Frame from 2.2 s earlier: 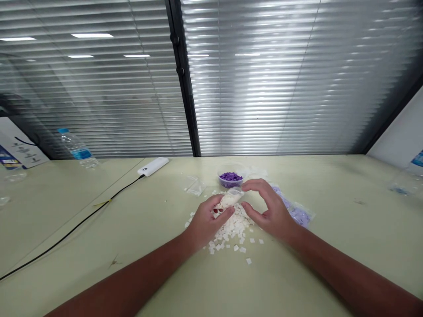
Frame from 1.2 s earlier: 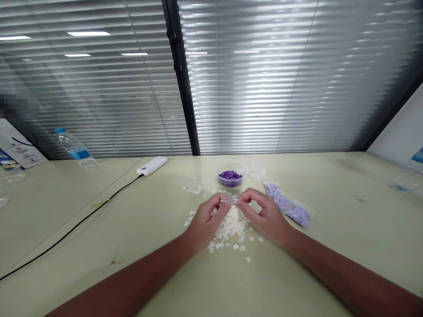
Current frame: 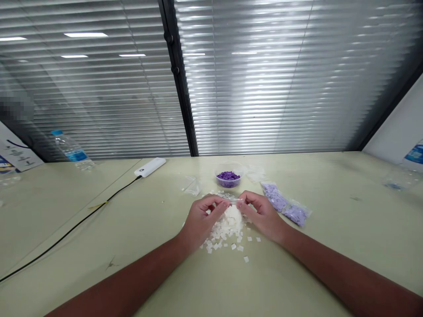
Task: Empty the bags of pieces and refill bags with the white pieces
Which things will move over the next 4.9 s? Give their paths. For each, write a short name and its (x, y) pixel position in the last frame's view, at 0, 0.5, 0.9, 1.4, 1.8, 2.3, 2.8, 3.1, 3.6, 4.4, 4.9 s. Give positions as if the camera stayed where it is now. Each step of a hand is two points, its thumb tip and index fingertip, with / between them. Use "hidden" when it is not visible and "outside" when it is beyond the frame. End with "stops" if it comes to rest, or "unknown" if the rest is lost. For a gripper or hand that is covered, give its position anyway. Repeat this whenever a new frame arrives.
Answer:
small clear zip bag of white pieces: (231, 211) (228, 200) (229, 198) (230, 197) (230, 202) (231, 200) (231, 210) (232, 205) (228, 201) (225, 198) (229, 194)
left hand: (228, 201)/(230, 206) (230, 203)/(224, 209) (229, 201)/(224, 204) (231, 204)/(226, 213) (228, 202)/(220, 213) (226, 200)/(225, 210) (227, 201)/(223, 215) (225, 201)/(225, 204) (229, 203)/(220, 211) (228, 202)/(222, 212) (231, 203)/(223, 188)
right hand: (238, 204)/(242, 211) (238, 199)/(238, 204) (234, 207)/(236, 211) (235, 205)/(234, 208) (234, 207)/(243, 216) (236, 203)/(240, 214) (234, 208)/(250, 219) (234, 208)/(246, 216) (238, 201)/(241, 206) (238, 203)/(241, 212) (241, 199)/(246, 208)

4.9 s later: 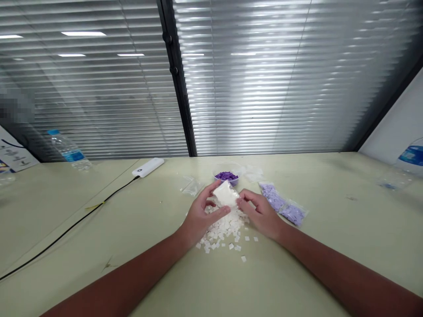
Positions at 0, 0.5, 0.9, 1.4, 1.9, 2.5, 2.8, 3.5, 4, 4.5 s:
small clear zip bag of white pieces: (226, 195) (307, 179) (306, 180) stops
small clear zip bag: (188, 186) (188, 186) (188, 186) (176, 187) (177, 188) (170, 192) (175, 193) (178, 194) (181, 186) (203, 189)
pile of white square pieces: (224, 227) (224, 227) (224, 227) (224, 227) (224, 227) (212, 224) (209, 225) (209, 222) (210, 221) (212, 218)
left hand: (228, 204)/(220, 189) (194, 189)/(200, 179) (176, 193)/(183, 189) (183, 192)/(180, 178) (186, 193)/(182, 183) (176, 178)/(181, 182) (190, 203)/(188, 178) (193, 204)/(190, 193) (189, 188)/(189, 186) (196, 180)/(208, 183)
right hand: (239, 199)/(243, 208) (320, 175)/(328, 180) (279, 182)/(286, 188) (243, 205)/(246, 212) (242, 203)/(243, 208) (219, 247)/(217, 200) (207, 252)/(207, 200) (209, 240)/(208, 208) (212, 223)/(218, 218) (215, 216)/(221, 218)

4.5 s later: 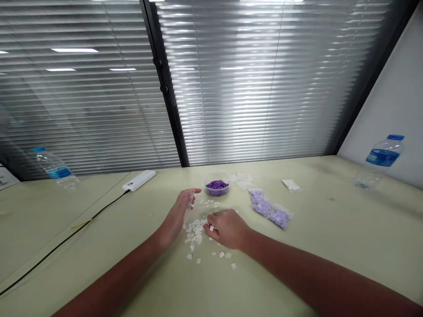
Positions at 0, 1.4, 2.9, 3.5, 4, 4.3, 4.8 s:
small clear zip bag: (192, 201) (197, 226) (196, 227) (195, 221) (195, 217) (202, 221) (201, 228)
pile of white square pieces: (205, 229) (214, 222) (212, 228) (214, 238) stops
left hand: (187, 192)/(199, 194) (218, 226)/(211, 217) (213, 218)/(210, 220) (206, 212)/(207, 204) (204, 211)/(208, 203) (214, 226)/(210, 208) (218, 233)/(216, 213)
right hand: (208, 227)/(214, 229) (204, 178)/(209, 192) (199, 180)/(196, 205) (204, 175)/(200, 195) (219, 207)/(218, 217) (218, 224)/(216, 222) (221, 235)/(207, 225)

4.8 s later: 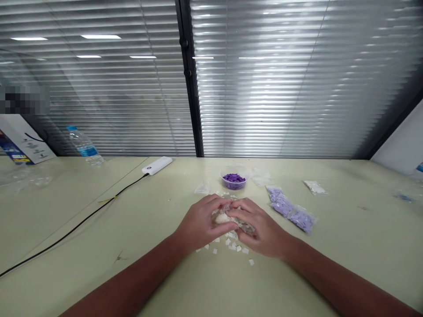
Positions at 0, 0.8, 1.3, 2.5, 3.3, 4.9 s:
small clear zip bag: (223, 217) (225, 215) (204, 188) (192, 184) (205, 191) (222, 206)
pile of white square pieces: (233, 238) (233, 238) (233, 238) (217, 240) (222, 231) (241, 239)
left hand: (237, 225)/(234, 204) (237, 223)/(235, 199) (209, 187)/(211, 182) (194, 177)/(201, 175) (214, 191)/(212, 182) (228, 208)/(226, 205)
right hand: (239, 227)/(226, 215) (239, 225)/(226, 208) (245, 208)/(239, 192) (216, 288)/(199, 243) (221, 231)/(232, 236) (222, 176)/(223, 194)

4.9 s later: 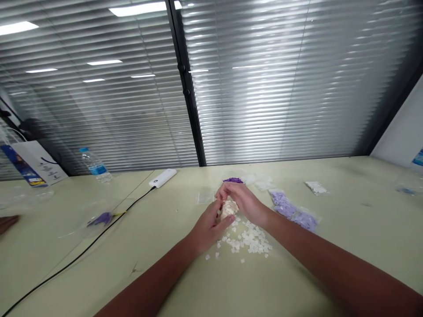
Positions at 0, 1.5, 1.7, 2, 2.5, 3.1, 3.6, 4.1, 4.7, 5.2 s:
small clear zip bag: (227, 212) (233, 217) (232, 218) (231, 219) (232, 221) (231, 221) (232, 223) stops
clear round plastic bowl: (99, 217) hidden (103, 207) (171, 171) (249, 159) (226, 156) (137, 172) (98, 198) hidden hidden
right hand: (225, 185)/(227, 201) (230, 230)/(232, 221) (230, 231)/(233, 222) (230, 233)/(233, 224) (228, 237)/(232, 224) (228, 237)/(233, 225) (230, 237)/(234, 227) stops

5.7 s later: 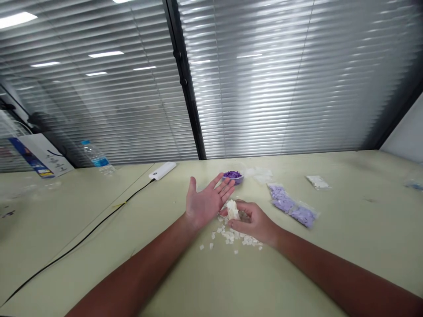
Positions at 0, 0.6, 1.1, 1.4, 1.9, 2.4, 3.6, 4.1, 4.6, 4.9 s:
small clear zip bag: (233, 212) (233, 205) (224, 207) (222, 207) (218, 209) (219, 208) (221, 212) (222, 213) (221, 218) (221, 219)
left hand: (194, 175)/(222, 173) (225, 189)/(237, 187) (228, 208)/(228, 200) (230, 211)/(226, 198) (230, 213)/(227, 196) (232, 216)/(228, 193) (224, 201)/(232, 204) (223, 200)/(229, 213) (226, 204)/(228, 221) (226, 206)/(227, 222)
right hand: (227, 224)/(224, 218) (228, 216)/(232, 211) (225, 222)/(225, 207) (233, 221)/(227, 198) (230, 222)/(221, 208) (228, 220)/(221, 208) (232, 213)/(228, 206) (233, 211)/(232, 205) (231, 215)/(234, 218) (229, 216)/(230, 220)

